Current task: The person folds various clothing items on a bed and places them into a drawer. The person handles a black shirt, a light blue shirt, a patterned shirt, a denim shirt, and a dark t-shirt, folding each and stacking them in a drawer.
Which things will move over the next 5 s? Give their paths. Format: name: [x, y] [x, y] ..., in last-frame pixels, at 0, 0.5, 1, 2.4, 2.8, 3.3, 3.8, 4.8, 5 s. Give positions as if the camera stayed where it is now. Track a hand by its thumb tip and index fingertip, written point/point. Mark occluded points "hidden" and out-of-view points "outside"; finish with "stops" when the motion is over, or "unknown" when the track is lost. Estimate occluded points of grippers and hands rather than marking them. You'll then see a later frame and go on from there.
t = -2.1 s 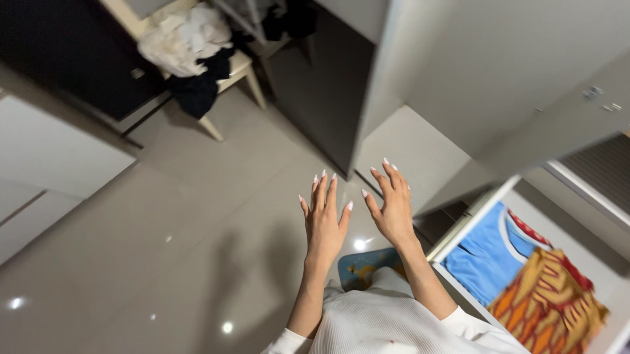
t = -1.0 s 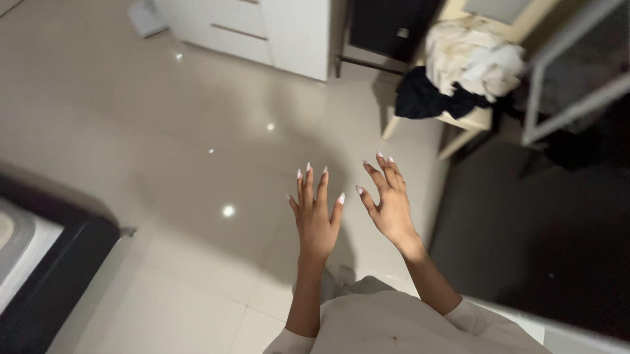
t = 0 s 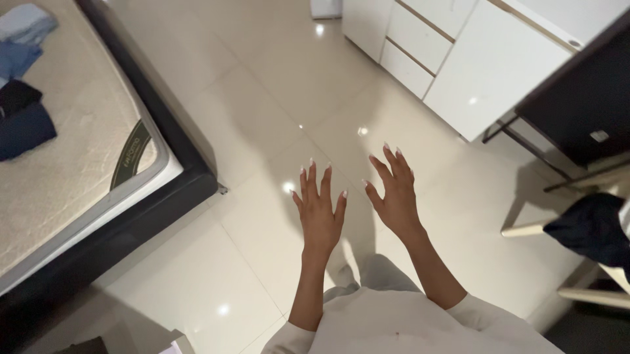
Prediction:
left hand: [344, 193]/[328, 167] [303, 121]/[286, 103] [274, 62]/[256, 48] outside outside outside outside outside outside
right hand: [366, 183]/[372, 157] [325, 113]/[326, 90] [295, 51]/[291, 29] outside outside outside outside outside outside

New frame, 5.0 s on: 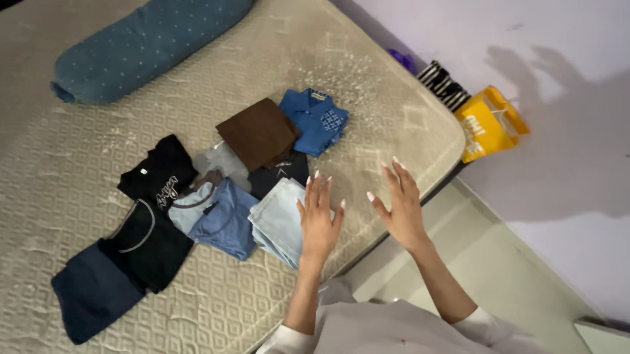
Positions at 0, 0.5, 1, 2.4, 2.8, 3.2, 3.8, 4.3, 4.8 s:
blue collared button-up shirt: [315, 121] [315, 121] [315, 121] [340, 130] [343, 134] [346, 143] [325, 168] [323, 288] outside
left hand: [342, 206]/[329, 179] [325, 154]/[314, 135] [311, 121]/[302, 108] [321, 130]/[311, 126] [325, 140]/[312, 139] [330, 156]/[317, 157] [309, 193]/[289, 194] [318, 327]/[293, 339] outside
right hand: [371, 197]/[386, 166] [346, 150]/[358, 119] [345, 130]/[355, 104] [363, 130]/[368, 113] [358, 135]/[366, 117] [365, 135]/[368, 119] [346, 145]/[343, 125] [334, 249]/[320, 231] outside

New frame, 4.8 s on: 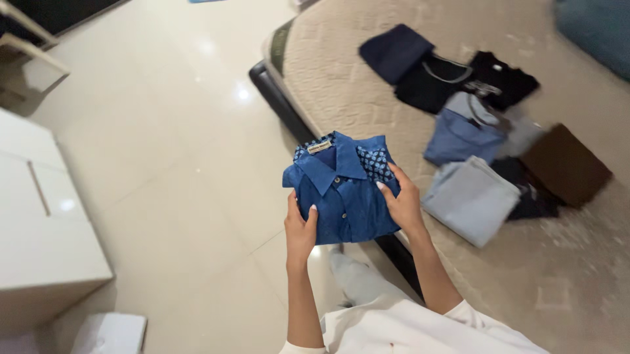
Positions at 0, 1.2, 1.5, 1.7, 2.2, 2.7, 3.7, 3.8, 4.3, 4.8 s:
blue collared button-up shirt: [341, 191] [176, 65] [143, 35] [133, 25] outside outside outside outside outside outside
left hand: [313, 206]/[297, 188] [158, 86]/[143, 80] [126, 53]/[111, 49] [117, 41]/[105, 36] outside outside outside outside outside outside
right hand: [380, 184]/[388, 163] [210, 53]/[210, 36] [175, 25]/[177, 9] [165, 16]/[168, 1] outside outside outside outside outside outside

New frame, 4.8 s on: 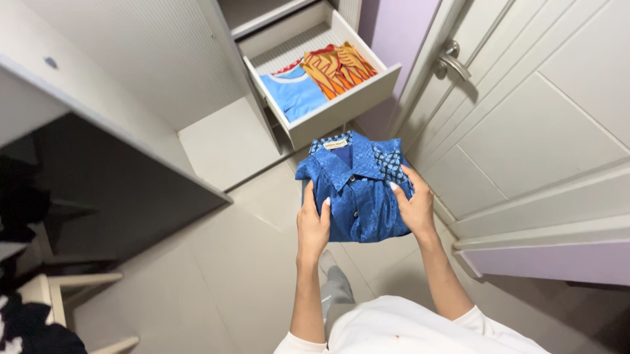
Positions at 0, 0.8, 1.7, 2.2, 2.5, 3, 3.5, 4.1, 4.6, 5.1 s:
blue collared button-up shirt: [355, 189] [334, 78] [339, 62] [339, 78] [338, 76] [338, 68] stops
left hand: [325, 199]/[312, 178] [310, 90]/[296, 74] [320, 79]/[307, 70] [326, 91]/[308, 84] [330, 89]/[303, 86] [345, 88]/[314, 76] [344, 90]/[311, 73] [347, 98]/[320, 71] [347, 103]/[323, 71] [347, 105]/[324, 71]
right hand: [393, 183]/[401, 165] [366, 73]/[371, 57] [361, 47]/[363, 22] [366, 69]/[358, 58] [364, 72]/[354, 59] [348, 75]/[346, 60] [357, 87]/[341, 63] [361, 97]/[344, 62] stops

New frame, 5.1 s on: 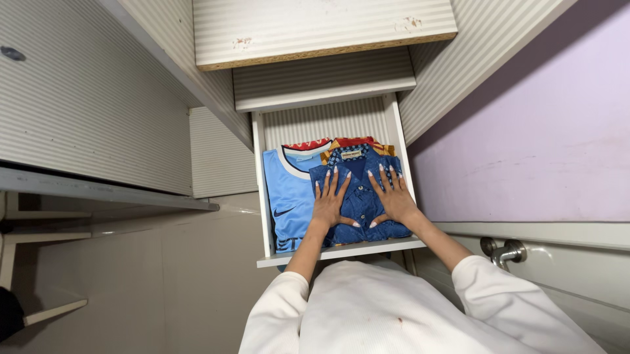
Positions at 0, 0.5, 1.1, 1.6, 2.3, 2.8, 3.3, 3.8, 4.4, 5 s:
left hand: [355, 229]/[348, 175] [342, 211]/[337, 182] [222, 266]/[194, 241] [112, 348]/[69, 342] outside outside outside outside outside outside
right hand: [374, 227]/[372, 175] [355, 209]/[359, 180] [229, 262]/[223, 228] [120, 338]/[98, 311] outside outside outside outside outside outside

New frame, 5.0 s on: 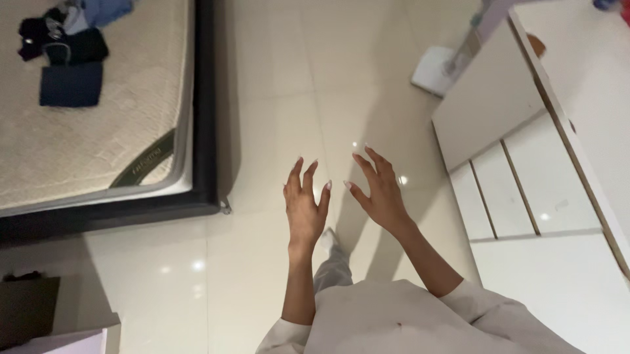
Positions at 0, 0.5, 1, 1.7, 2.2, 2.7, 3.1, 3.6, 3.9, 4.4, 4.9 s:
left hand: [328, 183]/[314, 162] [284, 101]/[269, 83] [250, 24]/[234, 10] outside outside outside outside outside outside [76, 20]/[60, 20] [87, 56]/[74, 59]
right hand: [348, 185]/[356, 155] [299, 99]/[302, 71] [264, 24]/outside outside outside outside outside outside outside outside [72, 28]/[57, 25]

